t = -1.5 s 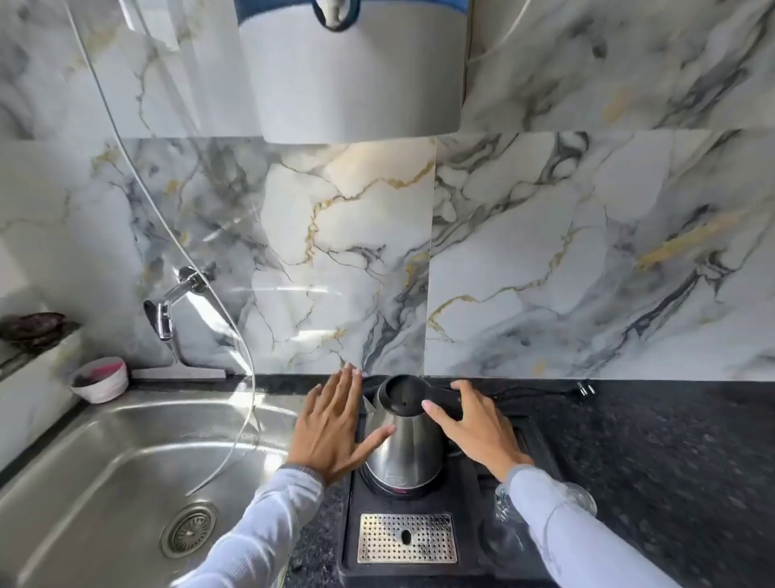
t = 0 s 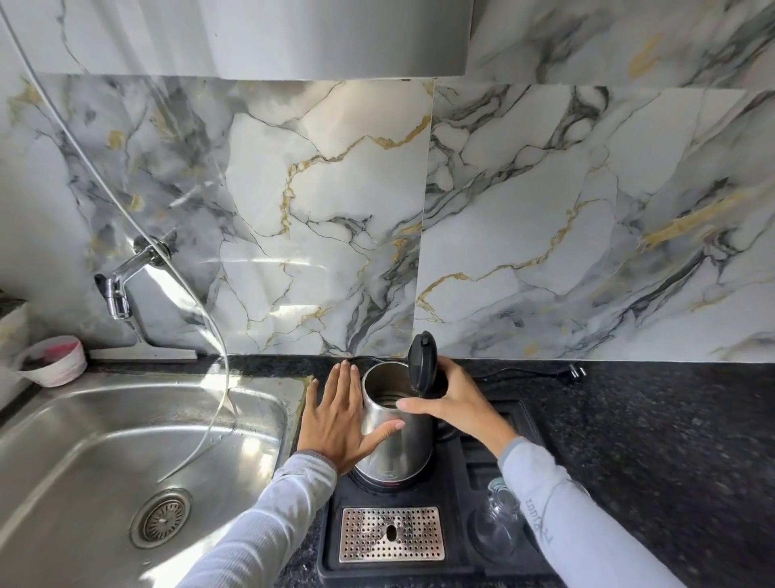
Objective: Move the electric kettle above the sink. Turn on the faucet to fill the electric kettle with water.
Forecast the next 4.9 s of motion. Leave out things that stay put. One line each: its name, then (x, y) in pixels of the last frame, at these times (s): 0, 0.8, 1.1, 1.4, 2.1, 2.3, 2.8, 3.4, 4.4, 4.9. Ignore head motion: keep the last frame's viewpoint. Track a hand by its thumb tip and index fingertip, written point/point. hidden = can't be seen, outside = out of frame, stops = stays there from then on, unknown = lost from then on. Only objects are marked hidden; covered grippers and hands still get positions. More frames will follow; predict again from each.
stainless steel electric kettle with black lid: (395, 429) (372, 403) (246, 399) (137, 414) (100, 383) (100, 384) (98, 372) (93, 371) stops
left hand: (401, 423)/(349, 369) (376, 397)/(323, 350) (259, 390)/(224, 345) (149, 401)/(127, 356) (129, 303)/(95, 306) (124, 306)/(100, 307) (90, 325)/(90, 309) (102, 376)/(88, 345) (101, 376)/(87, 343) (93, 331)/(90, 311)
right hand: (399, 406)/(410, 375) (373, 350)/(409, 350) (259, 341)/(313, 346) (152, 359)/(214, 358) (110, 346)/(169, 352) (106, 346)/(169, 351) (113, 333)/(158, 337) (107, 331)/(158, 336) (105, 332)/(152, 338) (106, 334)/(158, 336)

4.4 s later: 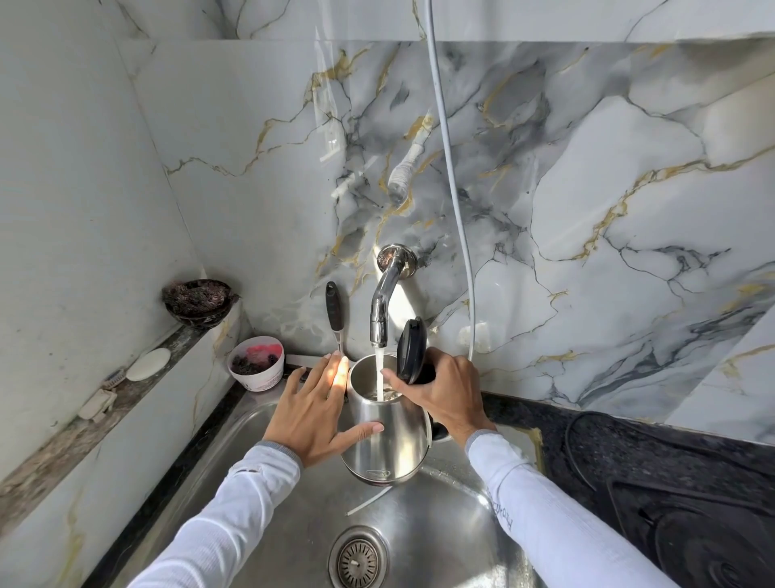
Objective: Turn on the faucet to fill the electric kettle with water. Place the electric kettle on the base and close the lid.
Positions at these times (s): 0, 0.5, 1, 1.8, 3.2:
stainless steel electric kettle with black lid: (386, 424) (383, 430) (383, 427) (508, 478) outside
left hand: (378, 425)/(339, 369) (369, 365)/(346, 332) (389, 329)/(371, 333) (495, 480)/(443, 387) outside/(751, 488)
right hand: (385, 370)/(418, 378) (384, 372)/(417, 374) (385, 370)/(416, 375) (515, 411)/(542, 412) outside

